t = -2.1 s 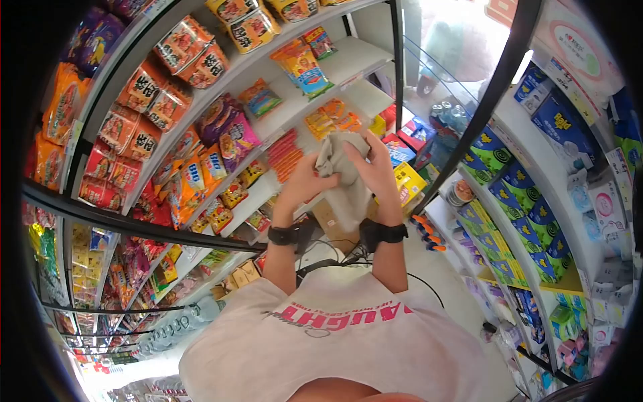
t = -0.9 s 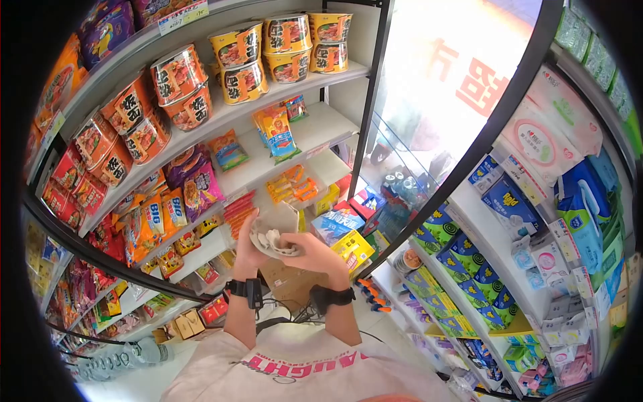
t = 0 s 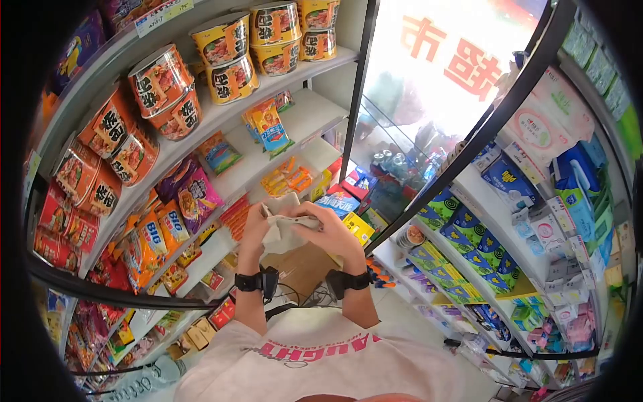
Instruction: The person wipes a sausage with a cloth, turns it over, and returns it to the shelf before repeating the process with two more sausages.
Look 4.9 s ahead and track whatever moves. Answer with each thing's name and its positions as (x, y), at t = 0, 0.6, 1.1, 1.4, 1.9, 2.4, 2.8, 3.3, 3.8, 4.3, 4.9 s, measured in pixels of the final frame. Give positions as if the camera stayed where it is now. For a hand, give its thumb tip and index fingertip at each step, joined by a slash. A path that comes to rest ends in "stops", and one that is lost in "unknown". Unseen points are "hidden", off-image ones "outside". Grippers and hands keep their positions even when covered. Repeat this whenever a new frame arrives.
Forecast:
light grey cloth: (282, 225) (245, 214) (265, 229) (272, 227) (302, 234) (302, 241) (310, 239) (303, 229) (243, 210) (241, 202) (246, 209)
orange wrapped sausage: hidden hidden hidden hidden hidden (255, 234) (253, 233) (244, 227) (227, 223) (234, 218) (228, 218)
left hand: (284, 212)/(283, 201) (238, 218)/(242, 202) (245, 219)/(251, 223) (239, 221)/(241, 225) (248, 234)/(245, 239) (244, 239)/(244, 238) (243, 237)/(242, 236) (234, 230)/(234, 226) (213, 238)/(213, 222) (208, 250)/(204, 238) (202, 236)/(198, 224)
right hand: (298, 228)/(292, 216) (246, 209)/(250, 205) (271, 229)/(266, 221) (279, 228)/(274, 219) (307, 234)/(306, 227) (307, 241)/(305, 234) (314, 237)/(313, 232) (308, 222)/(306, 222) (254, 193)/(243, 191) (247, 183)/(239, 184) (252, 186)/(241, 188)

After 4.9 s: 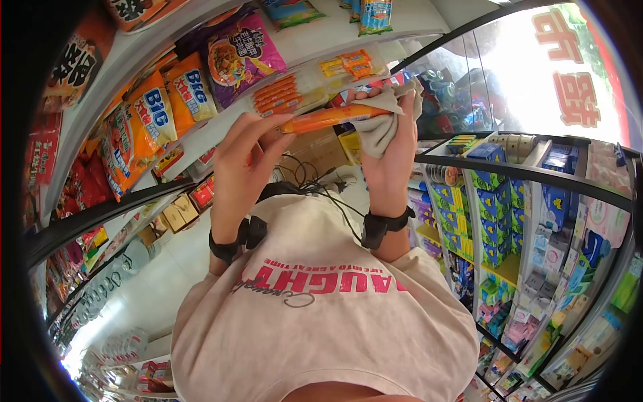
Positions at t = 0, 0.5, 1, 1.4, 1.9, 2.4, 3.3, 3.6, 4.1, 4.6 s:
light grey cloth: (386, 121) (380, 125) (389, 122) (378, 125) (375, 112) (300, 163) (330, 150) (365, 118) (425, 121) (420, 124)
orange wrapped sausage: (337, 117) (334, 120) (335, 125) (332, 126) (398, 79) (289, 134) (321, 126) (369, 105) (377, 138) (373, 133)
left hand: (287, 139)/(288, 117) (274, 134)/(275, 124) (289, 153)/(291, 129) (291, 146)/(287, 122) (298, 139)/(289, 127) (290, 133)/(294, 119) (324, 140)/(316, 112) (337, 161)/(336, 120) (352, 158)/(351, 145) (349, 148)/(351, 137)
right hand: (416, 97)/(386, 83) (416, 102)/(376, 88) (425, 103)/(393, 85) (410, 110)/(381, 102) (373, 97)/(352, 100) (289, 161)/(286, 163) (306, 150)/(306, 129) (355, 103)/(349, 112) (438, 108)/(408, 115) (411, 113)/(400, 109)

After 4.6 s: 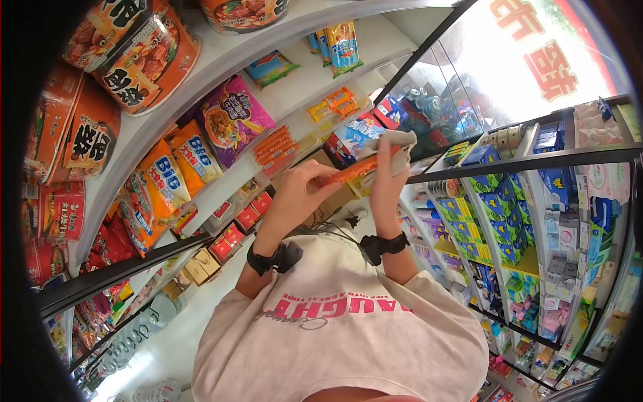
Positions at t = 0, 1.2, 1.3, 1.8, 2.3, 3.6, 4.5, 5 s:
light grey cloth: (396, 151) (364, 162) (377, 146) (373, 123) (311, 94) (290, 140) (351, 153) (402, 144)
orange wrapped sausage: (360, 168) (293, 134) (313, 146) (337, 138) hidden (299, 93) stops
orange wrapped sausage: hidden hidden hidden hidden hidden (278, 152) (306, 156) (354, 172)
left hand: (338, 187)/(338, 177) (304, 145)/(291, 121) (312, 159)/(308, 127) (329, 153)/(336, 136) (300, 96)/(303, 90) (275, 157)/(278, 151) (274, 159)/(276, 162) (338, 194)/(337, 180)
right hand: (385, 143)/(376, 142) (353, 154)/(348, 151) (378, 133)/(367, 131) (361, 118)/(359, 122) (323, 107)/(315, 82) (290, 152)/(294, 140) (356, 140)/(348, 136) (411, 125)/(395, 139)

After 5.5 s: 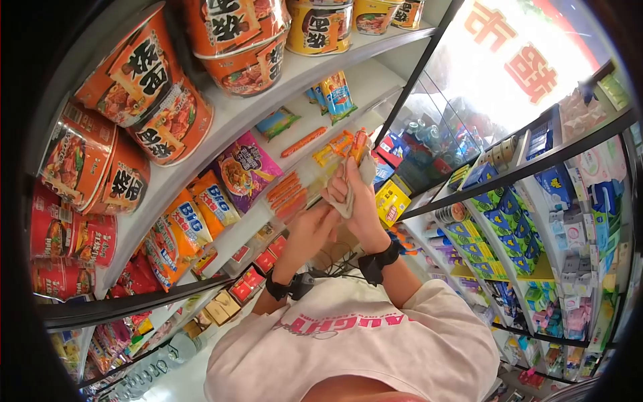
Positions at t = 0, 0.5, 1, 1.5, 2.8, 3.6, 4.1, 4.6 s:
light grey cloth: (356, 183) (352, 173) (321, 206) (321, 224) (355, 203) (360, 225) (375, 191) (401, 181)
orange wrapped sausage: (352, 164) (343, 184) (308, 194) (310, 207) (331, 198) (341, 205) (328, 178) (359, 187)
left hand: (336, 213)/(336, 220) (322, 219)/(317, 225) (305, 201)/(296, 184) (285, 189)/(297, 189) (310, 179)/(316, 169) (327, 178)/(334, 166) (324, 188)/(321, 169) (340, 201)/(338, 184)
right hand: (352, 159)/(341, 173) (346, 154)/(339, 172) (305, 213)/(305, 199) (306, 220)/(319, 234) (344, 199)/(338, 209) (360, 197)/(339, 226) (390, 173)/(366, 175) (396, 167)/(390, 167)

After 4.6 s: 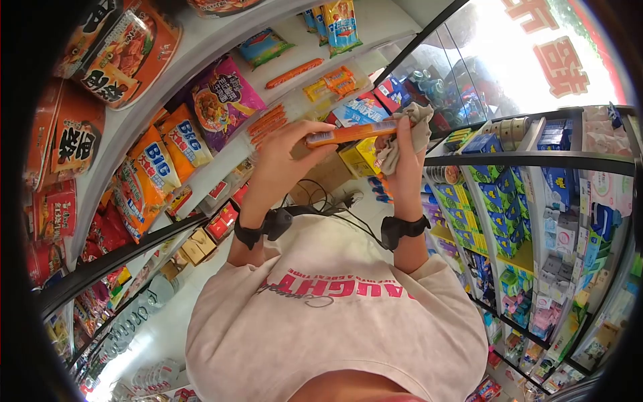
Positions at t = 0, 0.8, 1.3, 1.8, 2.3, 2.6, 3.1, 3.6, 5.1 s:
light grey cloth: (407, 137) (422, 145) (406, 136) (355, 134) (335, 54) (376, 84) (319, 143) (282, 122) (425, 96)
orange wrapped sausage: (354, 133) (369, 138) (391, 125) (311, 121) (306, 68) (296, 64) (281, 61) stops
orange wrapped sausage: hidden hidden hidden hidden hidden hidden hidden (272, 134) (364, 131)
left hand: (330, 149)/(330, 128) (335, 155)/(336, 134) (346, 144)/(339, 129) (290, 108)/(290, 101) (284, 82)/(283, 78) (284, 79)/(280, 76) (292, 141)/(288, 143) (269, 142)/(272, 131) (354, 154)/(349, 130)
right hand: (405, 120)/(397, 117) (441, 135)/(417, 118) (378, 135)/(371, 136) (340, 140)/(340, 136) (326, 58)/(337, 52) (367, 78)/(371, 79) (321, 137)/(317, 135) (283, 134)/(283, 120) (435, 73)/(417, 81)

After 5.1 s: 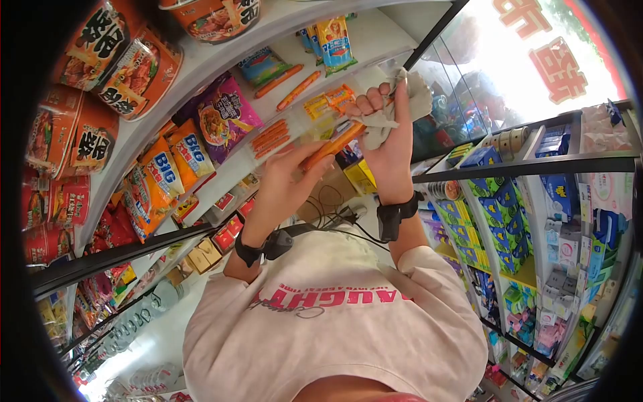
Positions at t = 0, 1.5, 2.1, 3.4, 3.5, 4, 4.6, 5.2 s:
light grey cloth: (396, 107) (338, 167) (353, 160) (384, 148) (366, 124) (295, 80) (318, 122) (302, 138)
orange wrapped sausage: (338, 144) (314, 154) (316, 153) (335, 153) (320, 138) (282, 93) (286, 85) (286, 85)
left hand: (329, 166)/(326, 144) (309, 132)/(316, 122) (313, 144)/(323, 134) (317, 171)/(315, 156) (311, 155)/(307, 142) (288, 102)/(280, 96) (297, 106)/(293, 102) (270, 158)/(269, 155)
right hand: (405, 84)/(386, 93) (318, 176)/(318, 162) (333, 170)/(329, 152) (363, 140)/(383, 133) (350, 121)/(370, 111) (297, 99)/(304, 77) (309, 134)/(313, 123) (297, 143)/(305, 133)

